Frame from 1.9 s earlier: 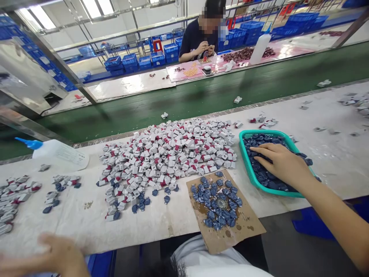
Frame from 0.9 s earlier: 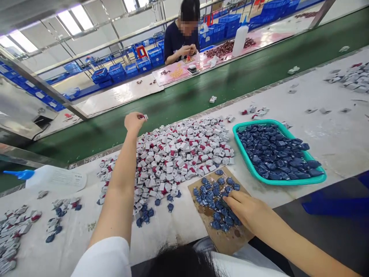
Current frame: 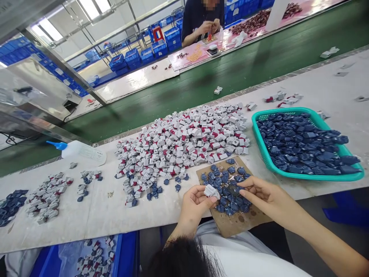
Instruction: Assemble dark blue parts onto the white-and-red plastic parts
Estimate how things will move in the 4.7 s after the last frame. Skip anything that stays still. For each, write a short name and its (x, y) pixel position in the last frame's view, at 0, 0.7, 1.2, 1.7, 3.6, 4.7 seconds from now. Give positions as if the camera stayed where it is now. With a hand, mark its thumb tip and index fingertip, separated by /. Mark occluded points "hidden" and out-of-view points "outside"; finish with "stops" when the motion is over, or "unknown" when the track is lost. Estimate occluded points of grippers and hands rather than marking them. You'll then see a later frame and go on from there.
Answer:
white-and-red plastic part: (218, 90) (218, 90) (218, 90) (218, 90) (218, 90) (156, 159)
dark blue plastic part: (237, 189) (226, 193) (223, 198) (223, 200) hidden hidden
left hand: (219, 197)/(210, 191) (225, 201)/(214, 194) (225, 204)/(214, 199) (229, 201)/(216, 196) (143, 116)/(142, 110) (156, 156)/(157, 157)
right hand: (238, 190)/(237, 189) (231, 197)/(226, 196) (221, 200)/(226, 204) (210, 160)/(201, 173) unknown

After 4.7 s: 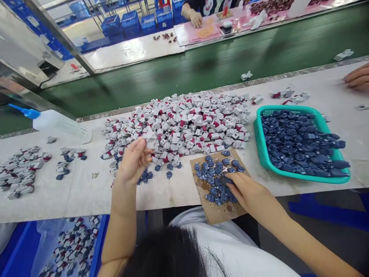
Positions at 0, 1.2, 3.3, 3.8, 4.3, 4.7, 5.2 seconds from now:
white-and-red plastic part: (150, 142) (206, 185) hidden hidden hidden hidden hidden
white-and-red plastic part: (246, 76) (246, 76) (246, 76) (246, 76) (169, 88) (153, 76) (179, 169)
left hand: (149, 139)/(150, 140) (209, 193)/(204, 180) unknown
right hand: (232, 183)/(226, 178) (231, 188)/(229, 185) (273, 148)/(270, 148) (284, 151)/(285, 145) unknown

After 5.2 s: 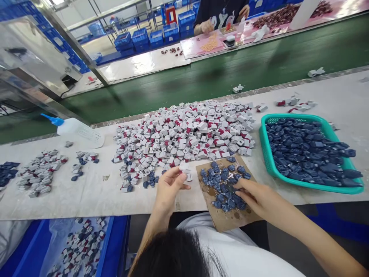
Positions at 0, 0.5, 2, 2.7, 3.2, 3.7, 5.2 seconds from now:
white-and-red plastic part: (186, 173) (199, 184) (215, 198) (214, 198) (214, 194) (215, 190) hidden
dark blue plastic part: hidden (228, 187) (225, 201) (225, 203) (224, 201) (223, 198) hidden
left hand: (187, 172)/(186, 167) (205, 188)/(199, 181) (226, 212)/(214, 197) (226, 205)/(219, 201) (219, 188)/(224, 196) (213, 178)/(216, 191) (155, 100)/(152, 99)
right hand: (237, 189)/(236, 193) (233, 190)/(235, 196) (223, 201)/(224, 205) (212, 165)/(203, 178) (221, 164)/(204, 192) (214, 155)/(200, 181) unknown

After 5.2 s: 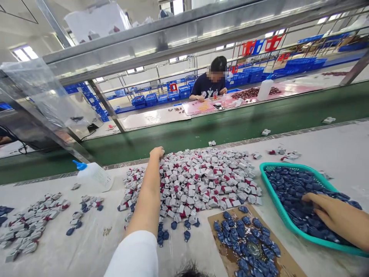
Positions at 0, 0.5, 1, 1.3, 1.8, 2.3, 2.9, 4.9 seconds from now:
white-and-red plastic part: hidden (162, 159) (215, 235) (213, 234) (216, 238) (226, 244) (234, 253) hidden
dark blue plastic part: hidden hidden hidden hidden (250, 247) (252, 241) (247, 254) hidden
left hand: (166, 146)/(164, 145) (164, 158)/(161, 160) (220, 242)/(211, 233) (219, 240)/(209, 231) (223, 245)/(214, 235) (234, 253)/(222, 241) (247, 269)/(231, 254) (84, 223)/(77, 214)

